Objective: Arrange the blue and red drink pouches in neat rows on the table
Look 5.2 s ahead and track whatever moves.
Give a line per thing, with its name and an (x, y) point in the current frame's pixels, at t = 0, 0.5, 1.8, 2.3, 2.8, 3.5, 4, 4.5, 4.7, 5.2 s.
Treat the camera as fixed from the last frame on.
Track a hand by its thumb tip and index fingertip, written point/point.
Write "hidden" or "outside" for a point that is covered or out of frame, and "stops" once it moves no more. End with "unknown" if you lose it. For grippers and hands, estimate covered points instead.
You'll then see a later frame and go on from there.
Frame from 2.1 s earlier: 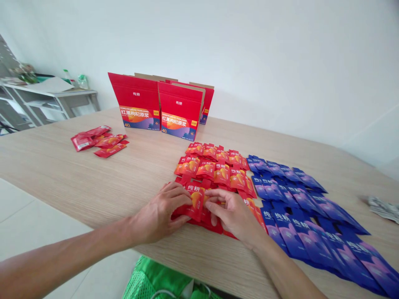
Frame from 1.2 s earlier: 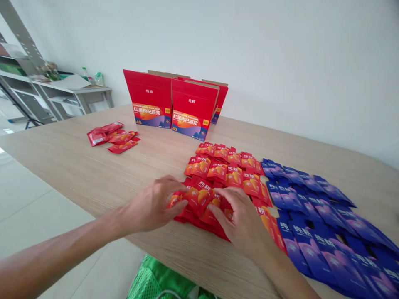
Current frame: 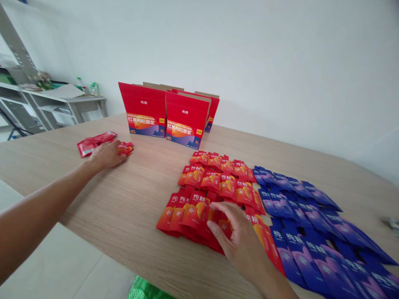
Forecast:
red drink pouch: (123, 148) (159, 143) (192, 172) (196, 178) (251, 156) (237, 165) stops
red drink pouch: (118, 157) (118, 157) (118, 157) (118, 157) (118, 157) (118, 157) (118, 157) (119, 154) (123, 152) (181, 190)
left hand: (128, 153)/(120, 148) (159, 142)/(158, 142) (201, 174)/(194, 165) (203, 184)/(202, 173) (141, 165)/(142, 155) (141, 165)/(137, 157) (135, 162)/(131, 153) (130, 157)/(120, 149) (129, 149)/(120, 147) (190, 176)/(177, 172)
right hand: (211, 220)/(212, 208) (214, 213)/(212, 199) (189, 194)/(195, 153) (191, 199)/(188, 153) (243, 168)/(247, 139) (236, 176)/(228, 153) (232, 172)/(231, 151) (238, 173)/(237, 149) (239, 175)/(237, 150) (173, 203)/(174, 160)

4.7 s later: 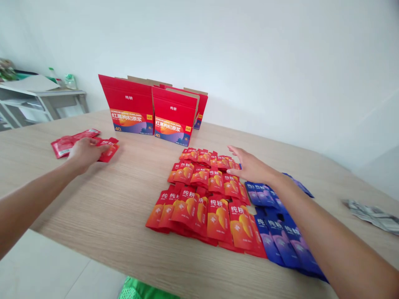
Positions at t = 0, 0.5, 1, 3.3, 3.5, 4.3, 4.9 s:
red drink pouch: (107, 150) (169, 188) (178, 174) (207, 215) stops
red drink pouch: (86, 135) (86, 135) (86, 135) (105, 140) (116, 148) (127, 137) (218, 280)
red drink pouch: hidden (97, 142) (97, 142) (113, 150) (121, 161) (135, 176) (135, 176)
red drink pouch: (62, 147) (62, 147) (62, 147) (80, 157) (90, 168) (100, 183) (100, 183)
left hand: (114, 147)/(103, 145) (179, 173)/(166, 169) (179, 163)/(168, 158) (114, 143)/(104, 139) (123, 154)/(116, 146) (122, 144)/(122, 147) (219, 279)/(212, 261)
right hand: (227, 170)/(225, 147) (162, 201)/(163, 158) (174, 199)/(176, 150) (262, 194)/(263, 169) (254, 195)/(256, 170) (278, 213)/(284, 188) (223, 292)/outside

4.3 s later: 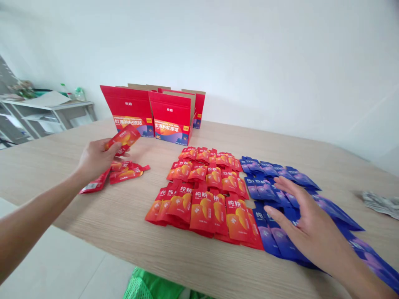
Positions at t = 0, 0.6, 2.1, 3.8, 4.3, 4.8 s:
red drink pouch: (123, 140) (206, 267) (239, 215) (230, 217) stops
red drink pouch: (128, 174) (128, 174) (128, 174) (127, 174) (144, 157) (178, 175)
left hand: (118, 147)/(119, 150) (203, 264)/(199, 250) (206, 235)/(199, 232) (138, 172)/(140, 162) (149, 146)/(141, 141) (188, 154)/(178, 146)
right hand: (268, 203)/(275, 179) (207, 276)/(209, 289) (240, 239)/(239, 182) (226, 234)/(231, 180) (214, 210)/(217, 170) (173, 201)/(174, 150)

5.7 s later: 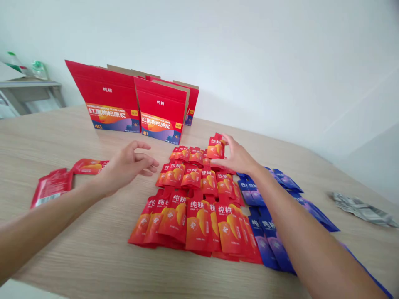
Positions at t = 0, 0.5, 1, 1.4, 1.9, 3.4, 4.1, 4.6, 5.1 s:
red drink pouch: (216, 149) (209, 156) (215, 159) (215, 159) (215, 159) (215, 159) (215, 159) hidden hidden
red drink pouch: (90, 167) (90, 167) (95, 169) (100, 164) (181, 147) (221, 182) (218, 185) stops
red drink pouch: (52, 189) (52, 189) (52, 189) (52, 189) (52, 189) (52, 189) (88, 161) (116, 139) (172, 149)
left hand: (157, 160)/(149, 150) (69, 161)/(67, 151) (90, 177)/(94, 161) (97, 171)/(92, 160) (181, 147)/(176, 140) (103, 120)/(86, 107) unknown
right hand: (209, 163)/(217, 134) (203, 166)/(210, 145) (202, 165)/(210, 147) (213, 160)/(221, 139) (183, 177)/(191, 124) (216, 198)/(217, 164) (219, 194)/(219, 167) (190, 183)/(195, 147) (168, 174)/(180, 134)

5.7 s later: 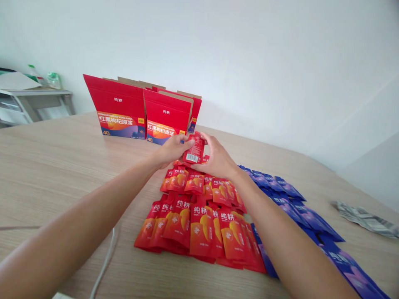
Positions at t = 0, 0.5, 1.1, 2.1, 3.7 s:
red drink pouch: (195, 149) (199, 156) (195, 160) (182, 149) (189, 157)
left hand: (195, 142)/(191, 146) (150, 155)/(151, 154) (149, 157)/(149, 159) (184, 147)/(185, 147) (179, 156)/(176, 150)
right hand: (191, 166)/(197, 132) (196, 168)/(200, 146) (192, 171)/(196, 151) (178, 166)/(178, 125) (190, 170)/(193, 144)

